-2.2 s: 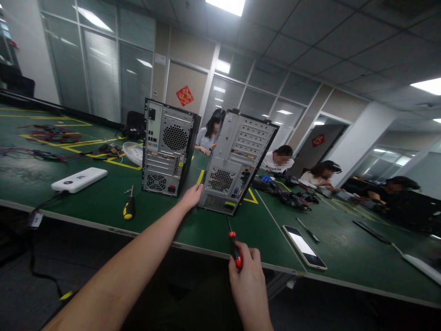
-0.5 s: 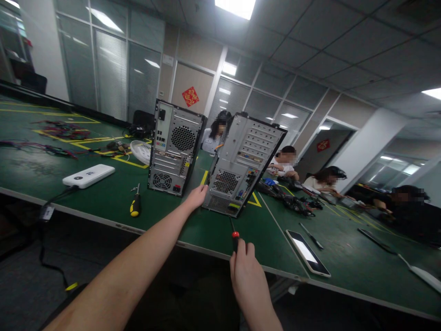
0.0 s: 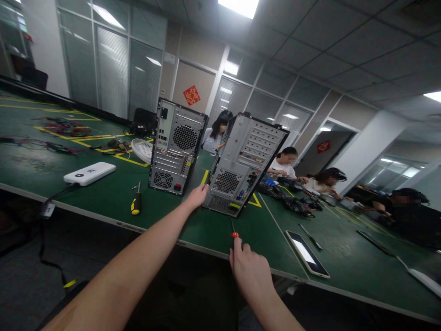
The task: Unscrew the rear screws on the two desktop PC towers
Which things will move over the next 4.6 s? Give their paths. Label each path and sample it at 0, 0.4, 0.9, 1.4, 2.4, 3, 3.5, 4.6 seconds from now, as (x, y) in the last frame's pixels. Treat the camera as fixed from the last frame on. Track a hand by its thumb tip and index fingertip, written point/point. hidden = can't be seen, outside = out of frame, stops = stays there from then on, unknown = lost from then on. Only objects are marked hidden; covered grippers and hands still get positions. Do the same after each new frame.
right hand: (236, 249)/(236, 243) (235, 248)/(239, 249) (238, 246)/(240, 253) (236, 247)/(237, 242) (233, 249)/(236, 251) (237, 250)/(242, 249) (239, 245)/(240, 252) (236, 248)/(237, 244)

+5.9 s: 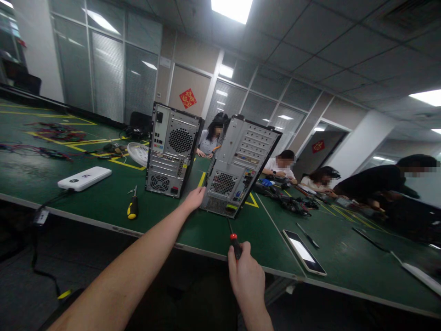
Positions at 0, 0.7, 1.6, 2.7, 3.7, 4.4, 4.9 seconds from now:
right hand: (234, 248)/(237, 252) (235, 247)/(236, 253) (235, 250)/(234, 247) (235, 247)/(237, 247) (240, 242)/(240, 252) (238, 245)/(239, 248) (234, 246)/(238, 247)

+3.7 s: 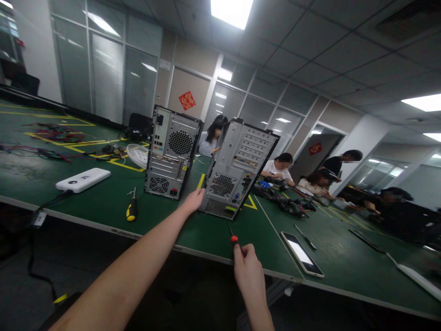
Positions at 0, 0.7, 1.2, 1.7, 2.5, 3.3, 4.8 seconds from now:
right hand: (239, 244)/(239, 253) (237, 246)/(237, 250) (233, 248)/(237, 249) (234, 247)/(236, 248) (237, 246)/(244, 246) (238, 245)/(236, 239) (235, 245)/(240, 248)

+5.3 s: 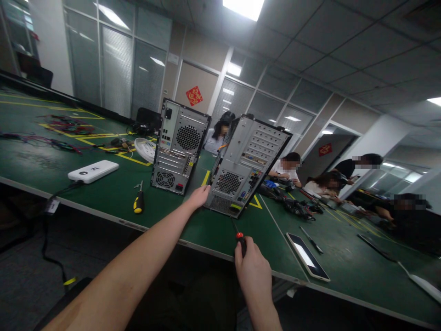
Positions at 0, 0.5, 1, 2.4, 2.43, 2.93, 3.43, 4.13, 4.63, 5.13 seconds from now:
red and black screwdriver: (240, 240) (242, 237) (241, 237) hidden hidden (267, 225) stops
PC tower with silver rear and green latch: (245, 167) (245, 167) (245, 167) (247, 167) (247, 167) (249, 168) (256, 170) (272, 174) (269, 172) (269, 172)
left hand: (211, 184)/(211, 188) (211, 185)/(211, 187) (210, 186)/(211, 189) (218, 189)/(215, 184) (220, 193)/(214, 183) (220, 196)/(217, 182) (226, 199)/(225, 184) (244, 204)/(240, 186) (187, 167)/(185, 167) (155, 150)/(165, 159)
right hand: (241, 244)/(241, 243) (246, 239)/(243, 242) (242, 239)/(243, 242) (257, 192)/(257, 190) (256, 189)/(256, 188) (256, 186)/(251, 188) (263, 190)/(258, 191) (278, 195)/(273, 197) (245, 206)/(243, 212) (193, 177)/(199, 172)

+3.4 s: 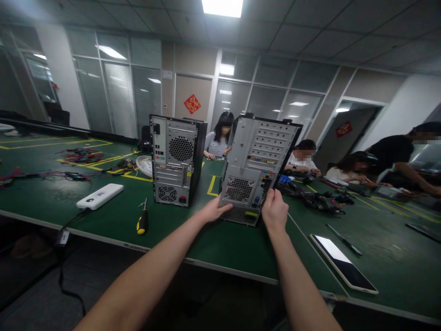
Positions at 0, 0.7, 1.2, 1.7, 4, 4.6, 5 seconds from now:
PC tower with silver rear and green latch: (258, 170) (278, 172) (269, 173) stops
black PC tower with two fan grilles: (176, 161) (176, 161) (176, 161) (178, 162) (209, 172) stops
yellow and black screwdriver: (143, 220) (143, 220) (143, 220) (143, 220) hidden (142, 221) (160, 220)
left hand: (232, 205)/(230, 189) (253, 208)/(246, 189) (182, 180)/(182, 180) (152, 167)/(165, 173) (181, 180)/(189, 181) (141, 206)/(143, 199) (149, 204)/(152, 203)
right hand: (271, 191)/(266, 192) (291, 193)/(285, 197) (251, 213)/(251, 219) (193, 188)/(199, 181) (225, 199)/(225, 198) (131, 228)/(141, 214) (160, 231)/(158, 222)

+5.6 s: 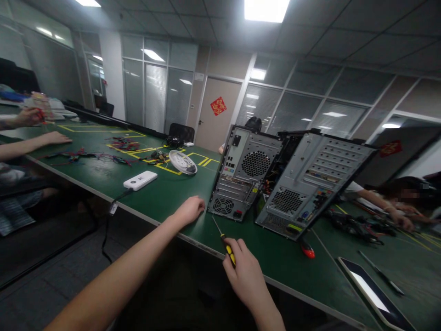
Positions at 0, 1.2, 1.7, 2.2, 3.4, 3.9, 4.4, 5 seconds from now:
yellow and black screwdriver: (227, 245) hidden hidden (253, 268) (256, 251) (256, 249) (254, 247) (252, 246)
small metal screw: hidden (203, 229) (207, 228) (210, 224) (249, 210) stops
left hand: (202, 209)/(204, 212) (203, 227)/(203, 225) (206, 229)/(206, 226) (210, 224)/(211, 221) (251, 210)/(249, 209) stops

